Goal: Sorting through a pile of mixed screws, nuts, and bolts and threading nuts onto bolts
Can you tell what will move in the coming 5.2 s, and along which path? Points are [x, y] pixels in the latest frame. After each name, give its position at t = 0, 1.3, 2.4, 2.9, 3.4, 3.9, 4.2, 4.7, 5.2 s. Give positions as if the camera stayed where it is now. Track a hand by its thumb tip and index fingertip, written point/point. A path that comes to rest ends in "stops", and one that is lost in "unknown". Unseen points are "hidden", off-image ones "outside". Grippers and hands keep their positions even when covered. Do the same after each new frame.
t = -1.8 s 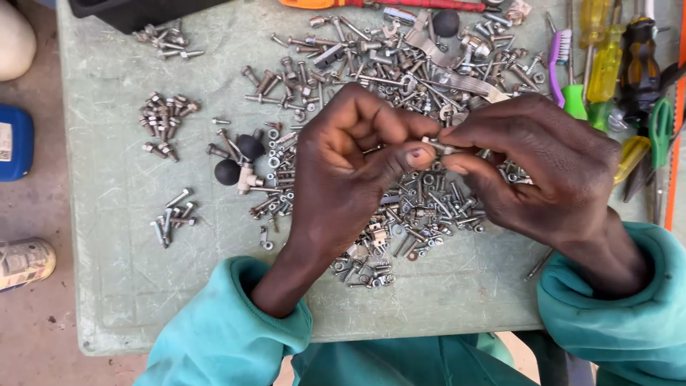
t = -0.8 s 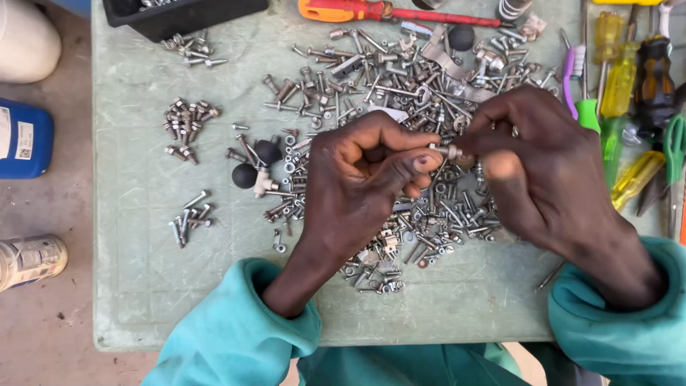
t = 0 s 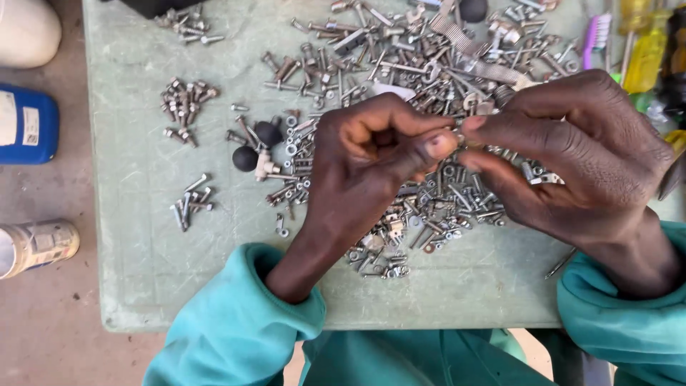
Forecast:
short hex bolt with nut: [459, 137] [475, 145] [463, 155] [346, 112] [270, 122] [211, 129] stops
left hand: [451, 139]/[447, 136] [456, 154]/[459, 153] [440, 171]/[487, 147] [343, 123]/[346, 115] [128, 193]/[130, 188] [135, 170]/[152, 162] [175, 235]/[205, 213] [246, 203]/[262, 195] [362, 113]/[379, 96]
right hand: [458, 154]/[475, 124] [492, 148]/[464, 151] [565, 81]/[458, 79] [490, 120]/[455, 108] [467, 156]/[443, 154] [468, 148]/[448, 146] [461, 164]/[445, 154] [402, 240]/[380, 232] [421, 215]/[401, 193]

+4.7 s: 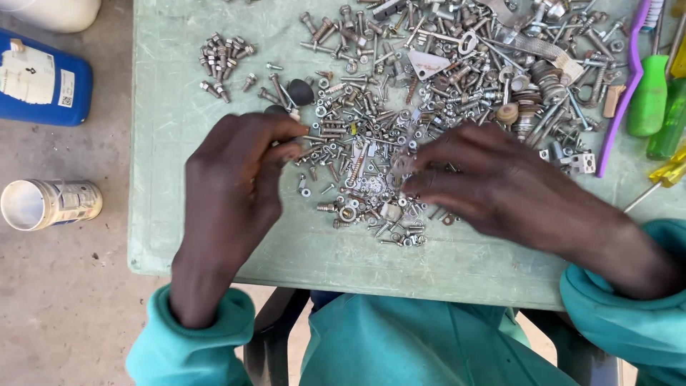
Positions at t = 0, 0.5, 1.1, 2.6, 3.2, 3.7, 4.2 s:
left hand: [284, 143]/[302, 135] [411, 56]/[431, 36] [393, 56]/[396, 39] [365, 40]/[387, 26] [376, 39]/[387, 32] [377, 42]/[385, 32] [391, 54]/[392, 31]
right hand: [430, 201]/[410, 189] [454, 171]/[437, 149] [417, 196]/[391, 167] [420, 137]/[401, 137] [480, 120]/[410, 117] [411, 144]/[396, 131] [448, 95]/[464, 69]

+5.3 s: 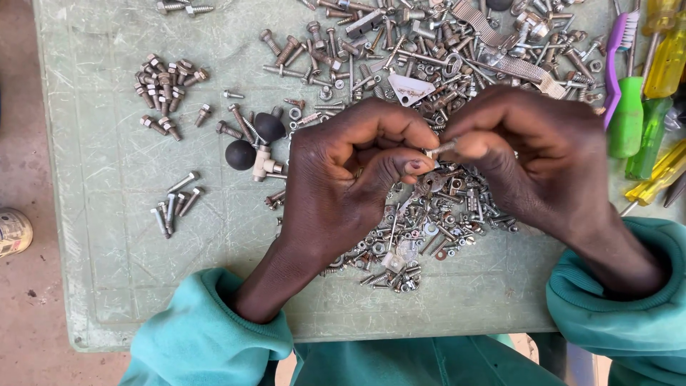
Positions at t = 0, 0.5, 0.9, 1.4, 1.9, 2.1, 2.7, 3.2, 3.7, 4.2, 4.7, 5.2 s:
short hex bolt: [441, 149] [432, 139] [435, 146] [438, 154] [442, 161] [446, 150] [434, 139] [432, 136] [429, 143] [161, 113] [188, 154] [188, 154]
small hex nut: [451, 145] [449, 137] [451, 141] [456, 150] [460, 158] [465, 150] [448, 140] [436, 136] [433, 144] hidden hidden hidden
left hand: [427, 149]/[429, 142] [422, 145]/[420, 134] [426, 147]/[425, 138] [429, 150]/[428, 142] [434, 157]/[436, 151] [445, 160]/[438, 120] [433, 145]/[422, 127] [431, 142]/[420, 128] [424, 150]/[415, 133] [162, 120]/[134, 105] [160, 160]/[135, 119] [153, 256]/[139, 219]
right hand: [460, 145]/[450, 138] [568, 140]/[476, 111] [502, 141]/[455, 145] [446, 175]/[466, 130] [443, 180]/[452, 147] [446, 159]/[456, 137] [462, 151]/[457, 155] [518, 125]/[448, 115] [529, 113]/[461, 129] [523, 121]/[469, 111] [430, 225]/[407, 226] [430, 225]/[399, 224]

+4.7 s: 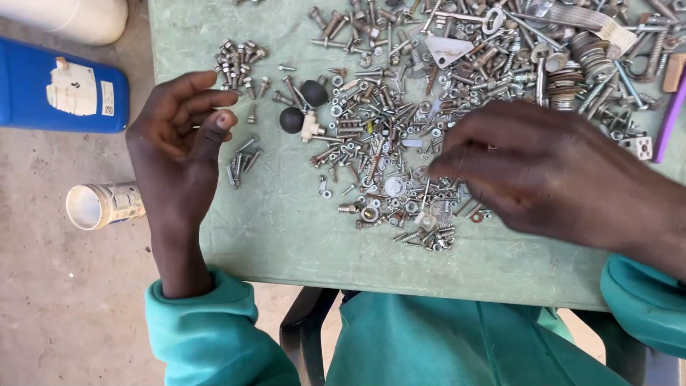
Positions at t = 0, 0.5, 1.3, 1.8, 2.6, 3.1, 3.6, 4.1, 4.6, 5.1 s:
cream plastic T-fitting: [311, 128] [311, 128] [311, 128] [311, 128] [311, 128] [311, 128] [311, 128] [311, 128] [317, 129] [323, 158]
long silver hex bolt: [247, 145] [247, 145] [247, 145] [247, 145] [247, 145] [247, 145] [270, 163] [249, 169] stops
long silver hex bolt: [252, 161] [252, 161] [268, 180] [268, 186] [268, 186] [268, 186] [268, 183] [249, 198] hidden hidden
left hand: [229, 112]/[212, 79] [224, 194]/[214, 162] [250, 194]/[260, 183] [230, 184]/[248, 165] [189, 157]/[208, 138] [201, 191]/[200, 174] [285, 186]/[265, 160] [229, 161]/[239, 154] [298, 132]/[284, 98] [285, 135]/[284, 89]
right hand: [460, 173]/[433, 170] [462, 177]/[429, 173] [488, 123]/[463, 122] [499, 117]/[469, 115] [536, 83]/[507, 70] [538, 83]/[508, 76] [537, 83]/[510, 72] [531, 84]/[504, 78] stops

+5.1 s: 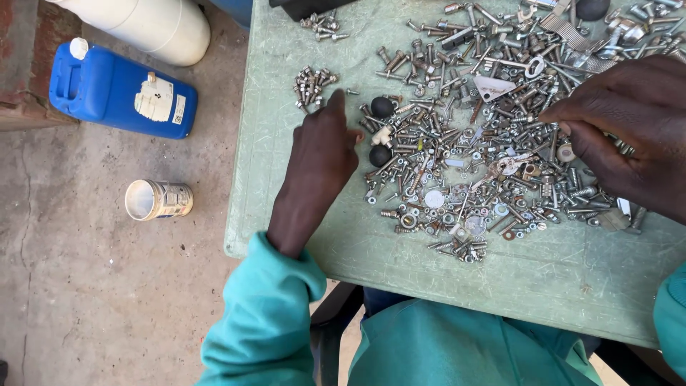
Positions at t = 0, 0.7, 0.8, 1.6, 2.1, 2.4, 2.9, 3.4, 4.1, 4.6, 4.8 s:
short hex bolt: hidden hidden hidden hidden hidden hidden [388, 32] [389, 35] [391, 39] [403, 52] [405, 51]
left hand: [340, 146]/[346, 108] [361, 184]/[361, 172] [385, 200]/[387, 179] [379, 67]/[392, 77] [376, 51]/[383, 58] [370, 43]/[383, 48] [377, 42]/[387, 52] [387, 46]/[403, 31] [389, 45]/[394, 48] [391, 51]/[401, 36] [396, 51]/[405, 38]
right hand: [564, 117]/[542, 113] [564, 118]/[547, 111] [557, 124]/[539, 115] [471, 172]/[442, 167] [449, 170]/[424, 165] [484, 135]/[425, 117] [473, 137]/[463, 140] [460, 163]/[426, 154] [498, 133]/[419, 124] [547, 93]/[483, 100] [529, 83]/[491, 104]

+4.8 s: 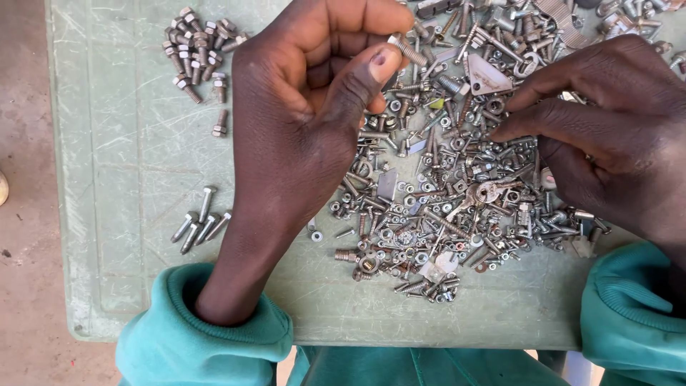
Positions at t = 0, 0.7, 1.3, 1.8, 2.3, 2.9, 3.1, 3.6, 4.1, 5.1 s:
short hex bolt: [406, 49] [455, 108] [457, 112] [460, 117] [618, 135] [562, 125] [562, 130] [556, 138] [570, 157] [599, 195]
left hand: [392, 49]/[404, 22] [449, 107]/[446, 89] [451, 116]/[442, 99] [449, 123]/[453, 103] [605, 147]/[609, 120] [550, 127]/[551, 119] [542, 134]/[553, 129] [544, 149]/[553, 137] [562, 168]/[553, 148] [562, 178]/[584, 216]
right hand: [543, 108]/[492, 130] [506, 139]/[501, 116] [523, 186]/[528, 170] [492, 230]/[513, 225] [646, 141]/[663, 114] [549, 137]/[575, 107] [554, 133]/[575, 117] [555, 151]/[572, 131] [567, 168]/[588, 140] [642, 165]/[570, 201]

